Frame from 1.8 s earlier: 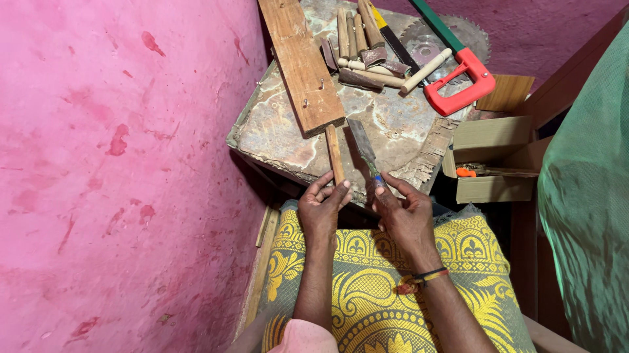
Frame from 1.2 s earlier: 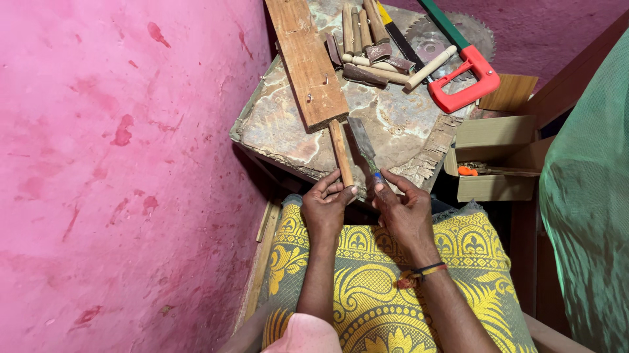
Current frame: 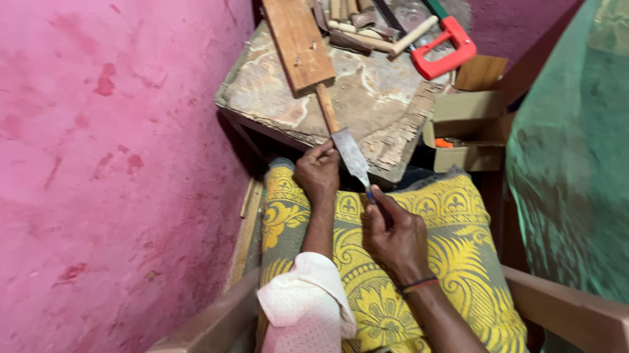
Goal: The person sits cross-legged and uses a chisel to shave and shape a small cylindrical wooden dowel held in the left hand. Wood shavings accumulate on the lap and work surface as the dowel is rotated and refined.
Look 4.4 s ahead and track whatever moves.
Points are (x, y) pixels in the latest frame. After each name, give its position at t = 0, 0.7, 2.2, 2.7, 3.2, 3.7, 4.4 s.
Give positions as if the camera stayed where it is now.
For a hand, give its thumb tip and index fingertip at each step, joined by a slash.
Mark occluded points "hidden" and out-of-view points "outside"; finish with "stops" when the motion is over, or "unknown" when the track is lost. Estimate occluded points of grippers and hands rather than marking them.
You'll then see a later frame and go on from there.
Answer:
chisel with wooden handle: (365, 180) (381, 165) (380, 156) (349, 154) (351, 153) (361, 182) (361, 195)
light wooden dowel: (329, 112) (331, 117) (310, 120) (316, 124) (320, 121) (320, 117) (324, 116)
left hand: (334, 150)/(329, 142) (341, 156)/(325, 132) (318, 135)/(299, 116) (333, 146)/(308, 115) (336, 154)/(316, 132) (332, 152)/(320, 134) (338, 147)/(323, 133)
right hand: (372, 208)/(376, 191) (383, 192)/(388, 173) (380, 182)/(383, 166) (358, 178)/(360, 162) (359, 173)/(361, 158) (371, 209)/(374, 191) (373, 228)/(376, 208)

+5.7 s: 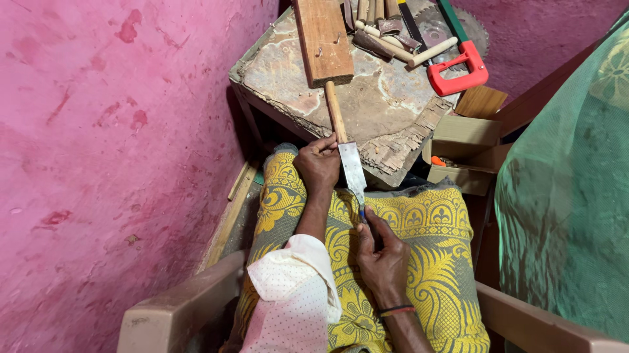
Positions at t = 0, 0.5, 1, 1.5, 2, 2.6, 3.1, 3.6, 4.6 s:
chisel with wooden handle: (360, 195) (369, 165) (363, 195) (362, 194) (376, 171) (367, 194) (365, 192) (363, 185) (369, 189)
right hand: (362, 226)/(368, 209) (367, 193)/(367, 186) (368, 225)/(375, 209) (368, 226)/(373, 211) (379, 194)/(385, 178) (373, 225)/(379, 209) (371, 219)/(375, 204) (368, 211)/(372, 194) (375, 221)/(381, 205)

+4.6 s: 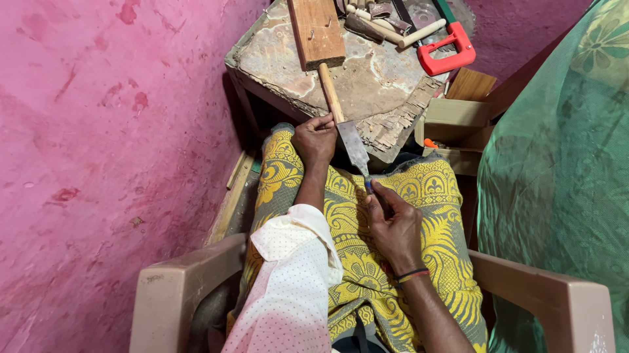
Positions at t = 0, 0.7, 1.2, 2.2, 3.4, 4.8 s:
chisel with wooden handle: (364, 169) (362, 137) (364, 168) (355, 146) (356, 153) (352, 151)
left hand: (340, 118)/(333, 106) (342, 121)/(331, 111) (339, 119)/(332, 107) (342, 119)/(332, 112) (337, 118)/(331, 112) (328, 125)/(325, 117)
right hand: (370, 198)/(375, 184) (362, 158)/(368, 144) (370, 194)/(375, 178) (359, 162)/(365, 149) (366, 180)/(367, 168) (362, 180)/(364, 166)

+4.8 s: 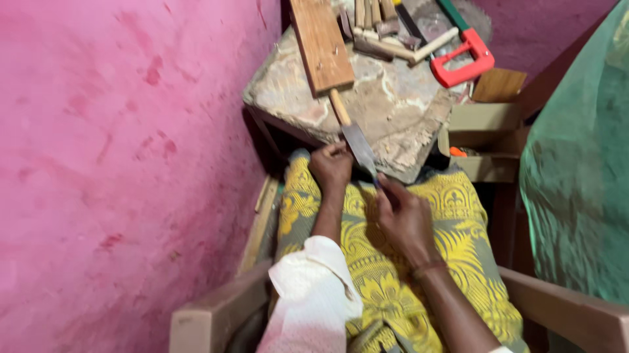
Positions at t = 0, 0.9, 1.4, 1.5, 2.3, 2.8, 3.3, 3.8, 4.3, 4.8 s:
chisel with wooden handle: (371, 170) (359, 143) (378, 190) (376, 193) (372, 156) (377, 189) (378, 193) (368, 165) (377, 157) (385, 128)
light wooden dowel: (343, 116) (342, 120) (342, 119) (342, 119) (343, 121) (342, 118) (342, 119) (333, 121) (320, 121) (329, 133)
wooden plank with screws: (318, 30) (318, 30) (318, 30) (318, 30) (318, 30) (318, 30) (318, 30) (318, 30) (318, 30) (293, 14)
left hand: (346, 144)/(343, 137) (358, 144)/(348, 137) (350, 151)/(344, 140) (347, 150)/(342, 140) (352, 151)/(346, 141) (350, 146)/(342, 132) (346, 149)/(342, 140) (347, 151)/(343, 143) (321, 132)/(300, 125) (320, 107)/(287, 78)
right hand: (384, 199)/(385, 184) (369, 166)/(372, 154) (384, 215)/(388, 200) (384, 220)/(389, 203) (377, 179)/(380, 168) (385, 217)/(387, 200) (387, 220)/(386, 205) (374, 187)/(373, 176) (384, 182)/(386, 167) (381, 162)/(385, 166)

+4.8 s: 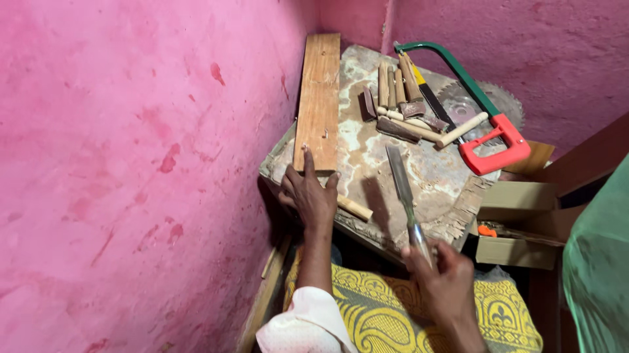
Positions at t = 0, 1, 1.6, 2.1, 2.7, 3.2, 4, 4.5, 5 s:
chisel with wooden handle: (409, 209) (377, 178) (406, 186) (402, 177) (420, 195) (404, 266) (404, 277) (397, 230) (408, 272)
light wooden dowel: (347, 204) (360, 207) (385, 202) (373, 196) (371, 192) (371, 187) (372, 186) (374, 189) (375, 184)
wooden plank with screws: (319, 100) (336, 100) (341, 104) stops
left hand: (339, 176)/(307, 147) (356, 178)/(339, 157) (377, 237)/(365, 199) (384, 234)/(370, 202) (381, 231)/(367, 207) (379, 229)/(366, 204) (375, 230)/(370, 204) (387, 229)/(372, 204) (379, 228)/(371, 202)
right hand: (405, 248)/(409, 250) (372, 218)/(388, 211) (386, 228)/(413, 226) (390, 210)/(407, 213) (411, 226)/(414, 228) (409, 307)/(417, 280) (408, 319)/(415, 292) (404, 265)/(410, 247) (412, 311)/(420, 283)

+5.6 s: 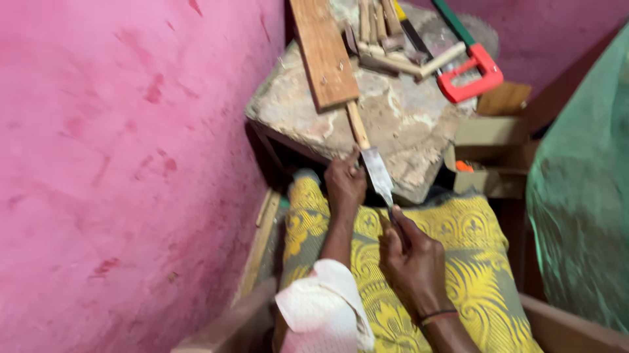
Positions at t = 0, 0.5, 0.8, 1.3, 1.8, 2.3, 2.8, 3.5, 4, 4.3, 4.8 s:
chisel with wooden handle: (387, 198) (385, 195) (380, 186) (379, 178) (376, 166) (375, 164) (373, 149) (385, 202) (380, 197) (380, 194) (379, 181)
left hand: (358, 165)/(357, 143) (356, 166)/(355, 143) (361, 166)/(353, 146) (363, 169)/(355, 148) (366, 172)/(357, 150) (369, 172)/(358, 149) (369, 170)/(360, 150) (361, 172)/(353, 148) (353, 178)/(350, 153) (354, 175)/(350, 154) (362, 174)/(352, 154)
right hand: (390, 226)/(396, 205) (389, 217)/(395, 200) (383, 212)/(387, 197) (382, 206)/(388, 188) (381, 191)/(385, 174) (381, 191)/(385, 171) (382, 182)/(387, 165) (389, 237)/(394, 218) (385, 227)/(390, 207) (383, 217)/(388, 198) (382, 199)/(387, 183)

